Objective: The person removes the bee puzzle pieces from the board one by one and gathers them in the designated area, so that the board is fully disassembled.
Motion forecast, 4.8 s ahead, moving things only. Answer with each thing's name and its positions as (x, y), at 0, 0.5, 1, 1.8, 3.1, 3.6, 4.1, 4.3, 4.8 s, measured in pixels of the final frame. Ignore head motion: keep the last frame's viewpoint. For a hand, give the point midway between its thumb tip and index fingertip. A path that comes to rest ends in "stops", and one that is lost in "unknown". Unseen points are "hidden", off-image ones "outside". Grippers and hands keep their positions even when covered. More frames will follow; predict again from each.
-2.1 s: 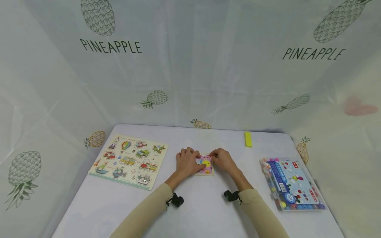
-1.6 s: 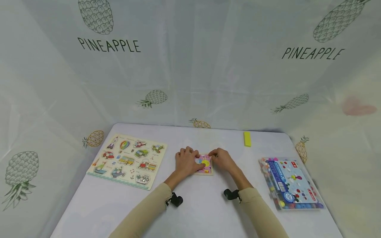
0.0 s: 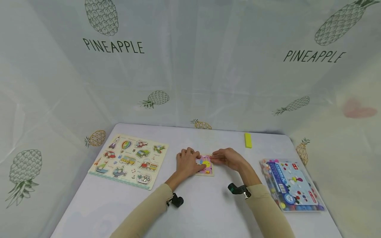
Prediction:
right hand: (216, 154) (216, 153) (218, 152) (217, 149) (221, 148) (221, 148) (220, 148) (216, 153) (213, 158)

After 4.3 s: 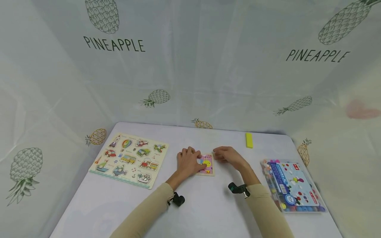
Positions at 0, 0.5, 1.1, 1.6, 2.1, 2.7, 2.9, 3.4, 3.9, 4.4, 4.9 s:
pink and yellow corner jigsaw piece: (209, 158) (209, 158) (209, 158) (209, 157) (209, 157) (208, 157) (208, 157) (221, 154) (233, 158) stops
right hand: (216, 153) (213, 158) (213, 157) (213, 158) (212, 158) (212, 158) (213, 157) (225, 152) (237, 157) stops

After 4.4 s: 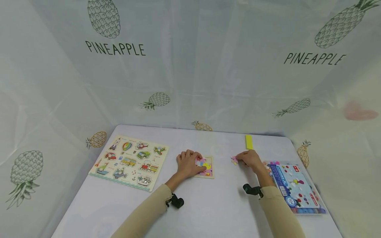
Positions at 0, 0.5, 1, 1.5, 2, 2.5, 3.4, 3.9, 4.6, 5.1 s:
right hand: (239, 159) (240, 159) (240, 159) (241, 160) (242, 163) (242, 165) (233, 157) (216, 160) (208, 163) (208, 162)

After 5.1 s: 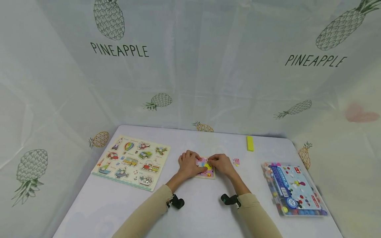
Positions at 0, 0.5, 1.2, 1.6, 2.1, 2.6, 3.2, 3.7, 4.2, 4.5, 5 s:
pink and red edge jigsaw piece: (203, 160) (203, 160) (203, 160) (203, 160) (203, 159) (219, 157) (228, 160) stops
right hand: (209, 163) (210, 162) (210, 162) (210, 163) (210, 162) (227, 159) (235, 162) stops

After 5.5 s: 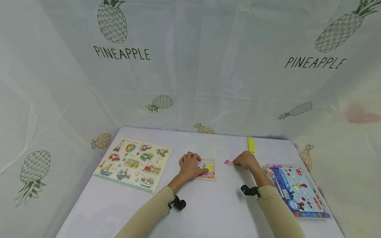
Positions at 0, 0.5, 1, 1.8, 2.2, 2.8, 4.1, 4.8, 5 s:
right hand: (237, 164) (237, 164) (236, 164) (236, 165) (236, 164) (217, 167) (207, 165) (202, 164) (202, 164)

